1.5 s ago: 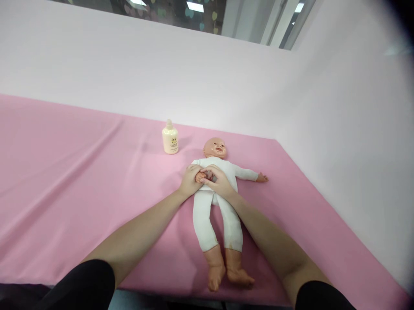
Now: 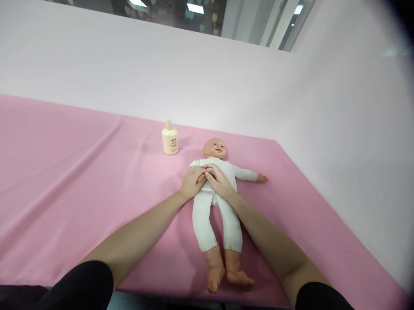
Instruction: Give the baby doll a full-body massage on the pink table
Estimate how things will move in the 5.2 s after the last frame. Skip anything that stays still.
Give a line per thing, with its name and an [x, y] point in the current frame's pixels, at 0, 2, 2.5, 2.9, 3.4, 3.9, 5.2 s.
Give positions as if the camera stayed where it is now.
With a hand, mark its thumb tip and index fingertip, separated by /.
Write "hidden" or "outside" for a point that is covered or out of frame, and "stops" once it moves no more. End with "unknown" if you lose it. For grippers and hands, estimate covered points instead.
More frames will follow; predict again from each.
left hand: [207, 176]/[207, 176] [204, 175]/[202, 171] [203, 172]/[200, 171] [182, 159]/[178, 159] [166, 163]/[163, 152] [204, 189]/[208, 186] [213, 203]/[229, 210]

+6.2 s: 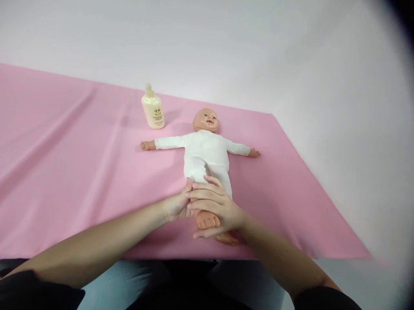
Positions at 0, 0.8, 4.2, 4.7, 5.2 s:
left hand: [194, 175]/[213, 185] [210, 201]/[217, 193] unknown
right hand: [193, 242]/[187, 211] [228, 196]/[210, 212] [191, 216]/[185, 207] [190, 221]/[191, 199] [220, 233]/[199, 197]

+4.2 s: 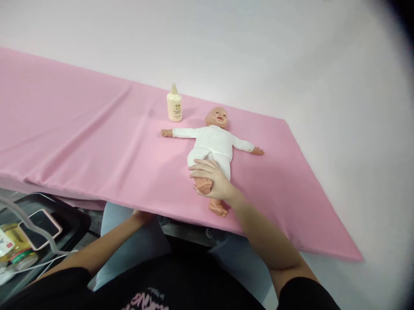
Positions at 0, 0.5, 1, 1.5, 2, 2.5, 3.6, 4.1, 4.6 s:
right hand: [194, 187]/[190, 180] [192, 187]/[195, 173] [213, 194]/[201, 171] [208, 188]/[198, 162] [201, 195]/[197, 170] [198, 194]/[194, 175] [199, 199]/[193, 183] [204, 193]/[195, 179] [202, 188]/[197, 185]

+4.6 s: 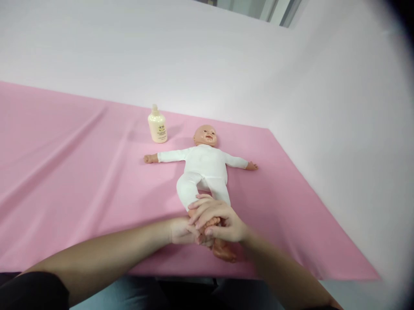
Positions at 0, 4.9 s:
left hand: [218, 198]/[217, 193] [210, 215]/[213, 224]
right hand: [203, 239]/[195, 232] [209, 233]/[197, 226]

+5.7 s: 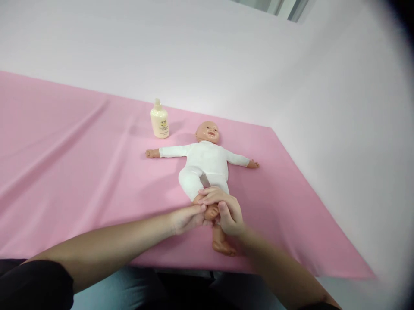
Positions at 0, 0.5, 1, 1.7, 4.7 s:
left hand: [207, 206]/[215, 204] [199, 191]/[211, 204] unknown
right hand: [220, 204]/[204, 208] [221, 204]/[209, 193] [191, 242]/[187, 213] [190, 232]/[194, 221] [214, 229]/[197, 208]

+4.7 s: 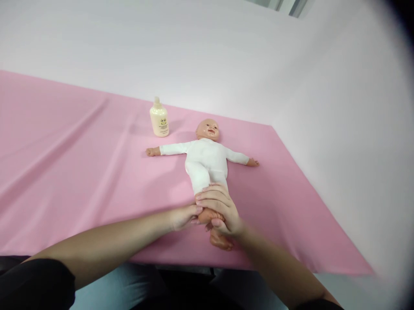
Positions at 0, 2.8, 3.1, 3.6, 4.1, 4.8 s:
left hand: [213, 197]/[219, 185] [196, 174]/[200, 182] [189, 173]/[183, 162] [210, 211]/[208, 218] [200, 200]/[206, 179] [205, 205]/[204, 209]
right hand: [214, 226]/[196, 205] [211, 182]/[221, 163] [209, 184]/[224, 162] unknown

